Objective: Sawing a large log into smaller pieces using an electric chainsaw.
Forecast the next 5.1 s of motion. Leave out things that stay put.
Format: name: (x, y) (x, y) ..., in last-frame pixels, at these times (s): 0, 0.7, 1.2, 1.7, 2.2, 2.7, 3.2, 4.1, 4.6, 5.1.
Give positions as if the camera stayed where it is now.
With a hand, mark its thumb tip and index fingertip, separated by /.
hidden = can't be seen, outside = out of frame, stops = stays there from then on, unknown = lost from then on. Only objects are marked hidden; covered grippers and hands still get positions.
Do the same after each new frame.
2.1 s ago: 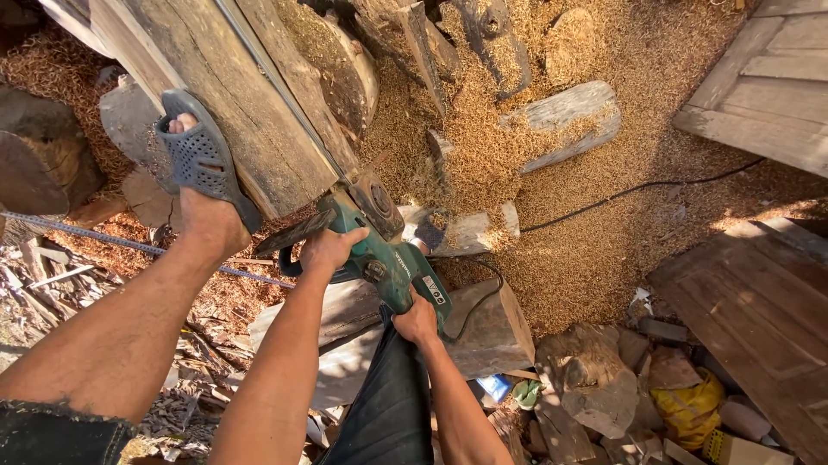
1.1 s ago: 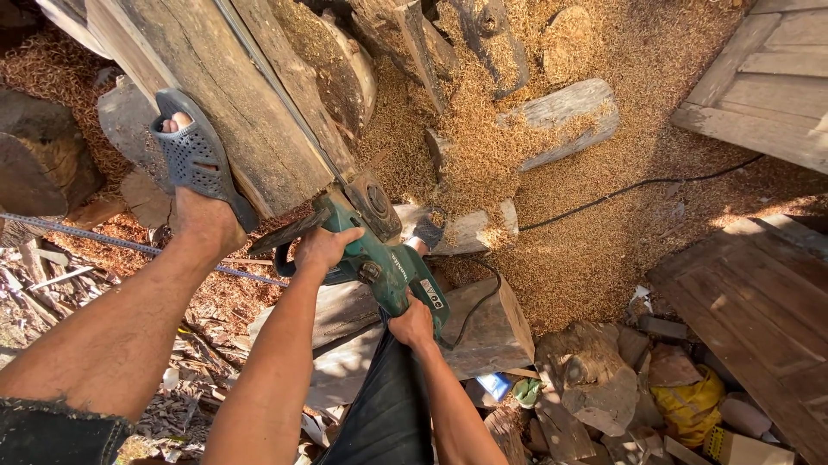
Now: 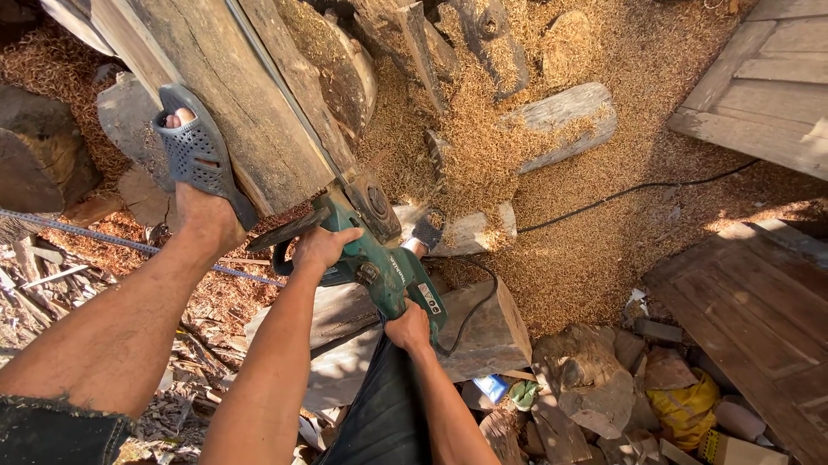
green electric chainsaw: (367, 245) (368, 245) (367, 246) (368, 246) (365, 243) (398, 245) (373, 252) (201, 216) (172, 151) (119, 166)
large partly sawn log: (229, 88) (229, 88) (229, 88) (229, 88) (229, 88) (229, 88) (229, 88) (243, 56) (249, 65) (234, 132)
left hand: (362, 235)/(343, 241) (363, 235)/(341, 236) (361, 235)/(339, 237) (362, 234)/(345, 235) (360, 226)/(331, 245) (405, 260)/(383, 252) (374, 289)/(349, 273) (158, 210)/(181, 225) (162, 145)/(177, 160) (144, 169)/(129, 170)
right hand: (391, 318)/(394, 307) (392, 321)/(395, 308) (390, 321)/(393, 309) (390, 321)/(393, 309) (383, 325)/(386, 313) (411, 327)/(430, 306) (403, 348)/(418, 316) (232, 94)/(261, 17) (230, 106)/(283, 42) (193, 203)/(161, 161)

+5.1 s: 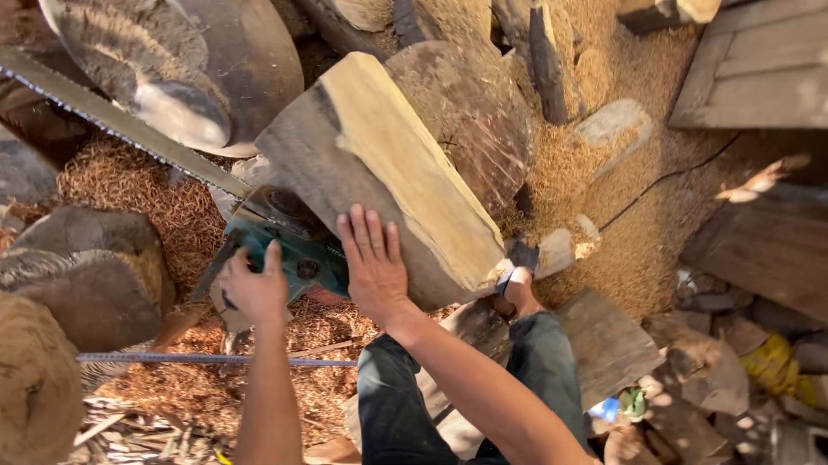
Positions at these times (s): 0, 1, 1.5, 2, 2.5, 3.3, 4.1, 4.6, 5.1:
green electric chainsaw: (278, 239) (304, 253) stops
large partly sawn log: (382, 181) (285, 206) (238, 209) (313, 161) (425, 152) (430, 148) (466, 149) (459, 146) (398, 160)
left hand: (279, 244)/(248, 253) (238, 222)/(237, 181) (240, 213)/(234, 171) (269, 144)/(231, 127) (401, 186)/(400, 177) (443, 189)/(385, 179) (494, 172)/(420, 171) (437, 183)/(408, 180) (409, 212)/(369, 199)
right hand: (365, 257)/(351, 215) (478, 280)/(463, 266) (518, 264)/(517, 242) (398, 290)/(441, 195) (496, 185)/(526, 125) (513, 150)/(522, 141) (540, 130)/(526, 138) (544, 134)/(534, 146) (450, 194)/(492, 156)

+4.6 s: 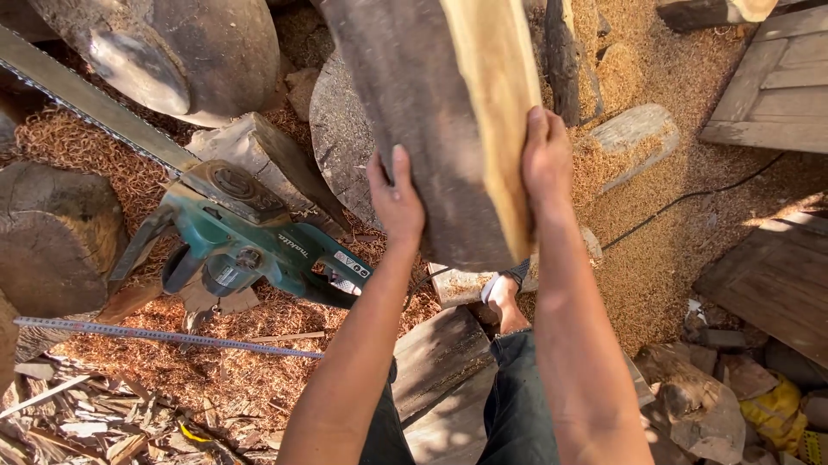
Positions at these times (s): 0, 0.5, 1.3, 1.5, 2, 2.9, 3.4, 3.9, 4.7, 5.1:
green electric chainsaw: (233, 222) (233, 222) (233, 222) (233, 222) (233, 222) (233, 222) (233, 222) (233, 222) (225, 260) (330, 396)
large partly sawn log: (446, 116) (366, 129) (328, 135) (350, 120) (394, 144) (397, 130) (463, 156) (529, 155) stops
left hand: (400, 154)/(377, 149) (361, 186)/(325, 167) (354, 201)/(363, 193) (307, 200)/(282, 189) (300, 43)/outside (321, 209)/(340, 202) (308, 242)/(327, 199) (216, 315)/(170, 320) (196, 246)/(203, 254) (253, 327)/(263, 355)
right hand: (538, 107)/(528, 122) (411, 169)/(471, 127) (384, 190)/(404, 78) (393, 186)/(404, 77) (486, 242)/(475, 230) (463, 216)/(464, 202) (491, 183)/(463, 174) (545, 396)/(535, 414) outside (538, 460)/(587, 423)

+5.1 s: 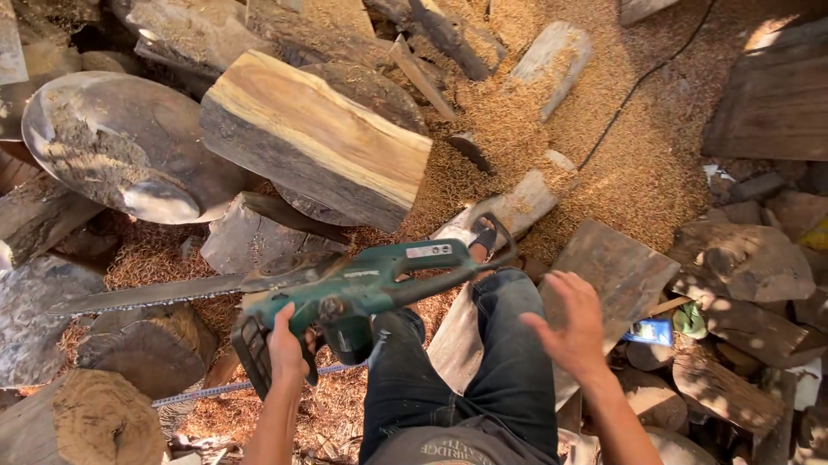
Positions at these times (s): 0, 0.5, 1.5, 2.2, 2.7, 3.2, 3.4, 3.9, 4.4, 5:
green electric chainsaw: (317, 294) (561, 222) (683, 134) (566, 158) (542, 151) (522, 162) (518, 166) (515, 170) (507, 174) (502, 177)
left hand: (290, 306)/(306, 325) (463, 287)/(444, 314) (556, 219)/(522, 240) (528, 194)/(502, 227) (511, 188)/(485, 219) (505, 194)/(485, 222) (499, 191)/(478, 223) (497, 194)/(478, 225) (498, 193)/(484, 226) (499, 195)/(474, 221)
right hand: (522, 316)/(551, 273) (567, 324)/(557, 276) (648, 247)/(642, 230) (566, 257)/(567, 237) (560, 245)/(559, 226) (552, 247)/(553, 234) (555, 248)/(554, 235) (561, 250)/(556, 237) stops

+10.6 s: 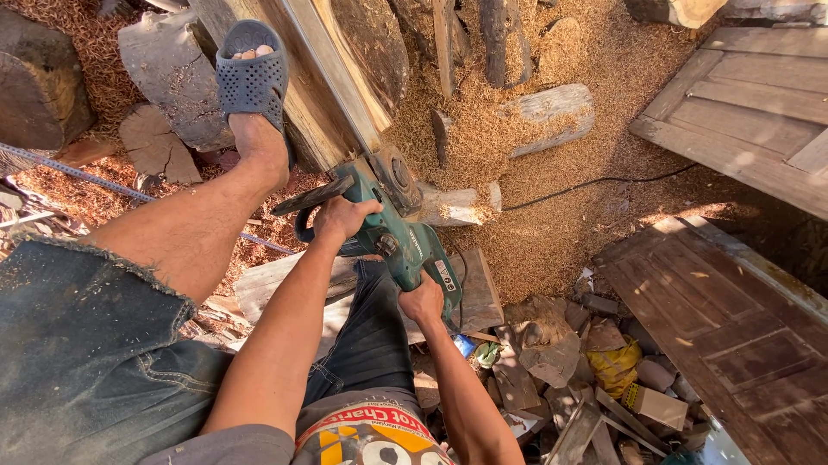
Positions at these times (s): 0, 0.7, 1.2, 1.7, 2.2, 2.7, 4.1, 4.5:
left hand: (380, 209)/(348, 207) (360, 235)/(352, 227) (362, 236)/(350, 214) (367, 236)/(352, 211) (361, 233)/(354, 221) (359, 232)/(359, 224) (373, 205)/(343, 212) (373, 205)/(338, 207)
right hand: (405, 288)/(413, 274) (406, 289)/(412, 277) (409, 289)/(412, 272) (413, 285)/(416, 268) (413, 283)/(416, 267) (409, 285)/(415, 270) (385, 292)/(401, 280) (387, 293)/(399, 282)

